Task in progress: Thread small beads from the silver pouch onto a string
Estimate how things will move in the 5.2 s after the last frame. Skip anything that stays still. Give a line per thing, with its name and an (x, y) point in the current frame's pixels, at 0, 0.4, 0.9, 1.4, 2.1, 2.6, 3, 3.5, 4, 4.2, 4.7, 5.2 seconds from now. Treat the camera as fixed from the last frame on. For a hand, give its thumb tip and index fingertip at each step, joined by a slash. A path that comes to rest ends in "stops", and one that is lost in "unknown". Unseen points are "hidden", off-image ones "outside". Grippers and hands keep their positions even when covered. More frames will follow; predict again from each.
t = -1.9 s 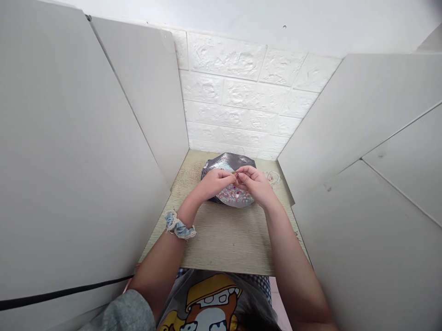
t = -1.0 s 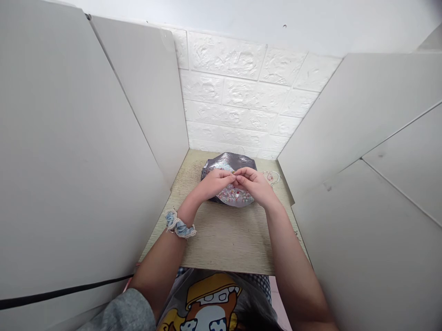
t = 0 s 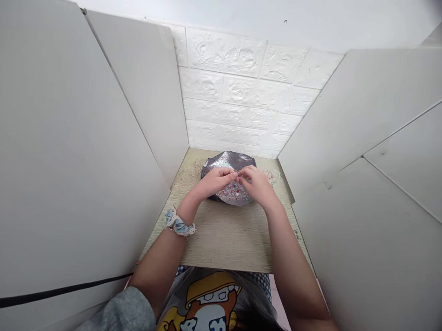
left hand: (239, 174)/(236, 184) (238, 173)/(237, 182) (238, 174)/(236, 183) (234, 178)/(232, 184) (235, 176)/(236, 185) (234, 176)/(229, 184) (233, 178)/(229, 185) (233, 179)/(227, 184) (231, 180)/(224, 184) (230, 180)/(224, 184) (231, 179)/(226, 186) (232, 179)/(227, 185)
right hand: (241, 178)/(238, 180) (251, 194)/(245, 197) (250, 195)/(244, 196) (242, 173)/(239, 176) (239, 174)/(237, 173) (240, 176)/(234, 176) (240, 178)/(233, 178) stops

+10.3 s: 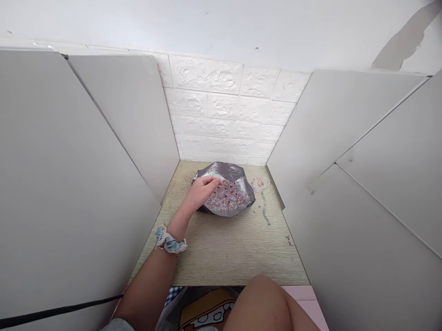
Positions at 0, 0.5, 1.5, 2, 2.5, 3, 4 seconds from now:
left hand: (221, 180)/(222, 187) (217, 179)/(219, 185) (219, 180)/(220, 187) (224, 185)/(222, 193) (224, 186)/(222, 196) stops

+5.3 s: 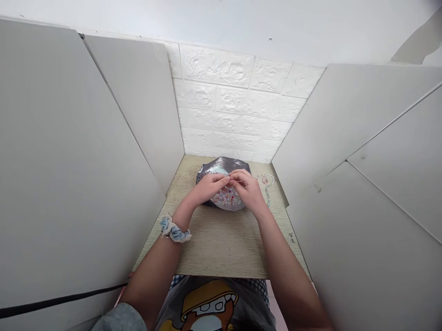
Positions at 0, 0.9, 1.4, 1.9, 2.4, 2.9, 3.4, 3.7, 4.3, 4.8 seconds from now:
left hand: (232, 179)/(231, 188) (226, 176)/(225, 182) (224, 175)/(225, 180) (226, 176)/(225, 184) (228, 182)/(225, 189) (230, 181)/(228, 189) (230, 181)/(227, 190) (229, 182)/(220, 194) (231, 182)/(224, 194) (230, 182)/(225, 194)
right hand: (232, 180)/(228, 182) (232, 189)/(229, 193) (235, 200)/(230, 203) (232, 199)/(229, 203) (236, 181)/(232, 180) (235, 182)/(230, 182) (234, 182)/(229, 182) stops

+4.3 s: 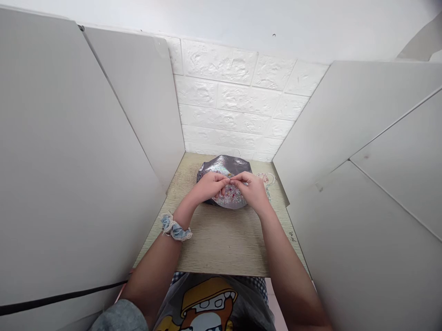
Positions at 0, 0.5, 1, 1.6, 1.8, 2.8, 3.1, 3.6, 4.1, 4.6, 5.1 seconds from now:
left hand: (232, 180)/(225, 192) (231, 180)/(225, 192) (231, 179)/(225, 191) (232, 177)/(228, 187) (233, 177)/(230, 186) (226, 178)/(228, 185) (229, 178)/(230, 185) (229, 177)/(231, 184) (231, 180)/(232, 188) stops
right hand: (234, 181)/(230, 183) (234, 181)/(230, 183) (233, 180)/(231, 184) (235, 178)/(230, 182) (234, 178)/(230, 181) (244, 192)/(240, 196) (244, 192)/(239, 195) (243, 195)/(239, 197) (237, 178)/(232, 178) stops

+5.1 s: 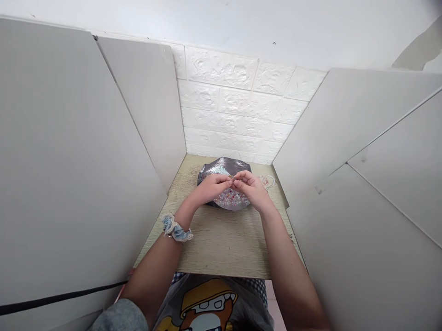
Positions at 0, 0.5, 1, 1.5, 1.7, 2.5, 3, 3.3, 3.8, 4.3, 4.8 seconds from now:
thin beading string: (232, 179) (231, 181) (232, 181) (231, 182) (231, 182) (232, 180) (229, 177) (227, 176) stops
left hand: (234, 182)/(233, 191) (234, 183)/(230, 193) (233, 183)/(226, 193) (234, 183)/(224, 193) (234, 183)/(221, 192) (236, 179)/(234, 188) (230, 175)/(226, 185) (227, 175)/(223, 183) stops
right hand: (235, 182)/(235, 179) (234, 184)/(234, 181) (234, 184)/(234, 181) (234, 184)/(234, 181) (233, 186)/(233, 183) (234, 184)/(232, 187) (238, 180)/(235, 182) (246, 191)/(241, 195) (246, 195)/(242, 197) (242, 193)/(239, 195) (243, 193)/(240, 195)

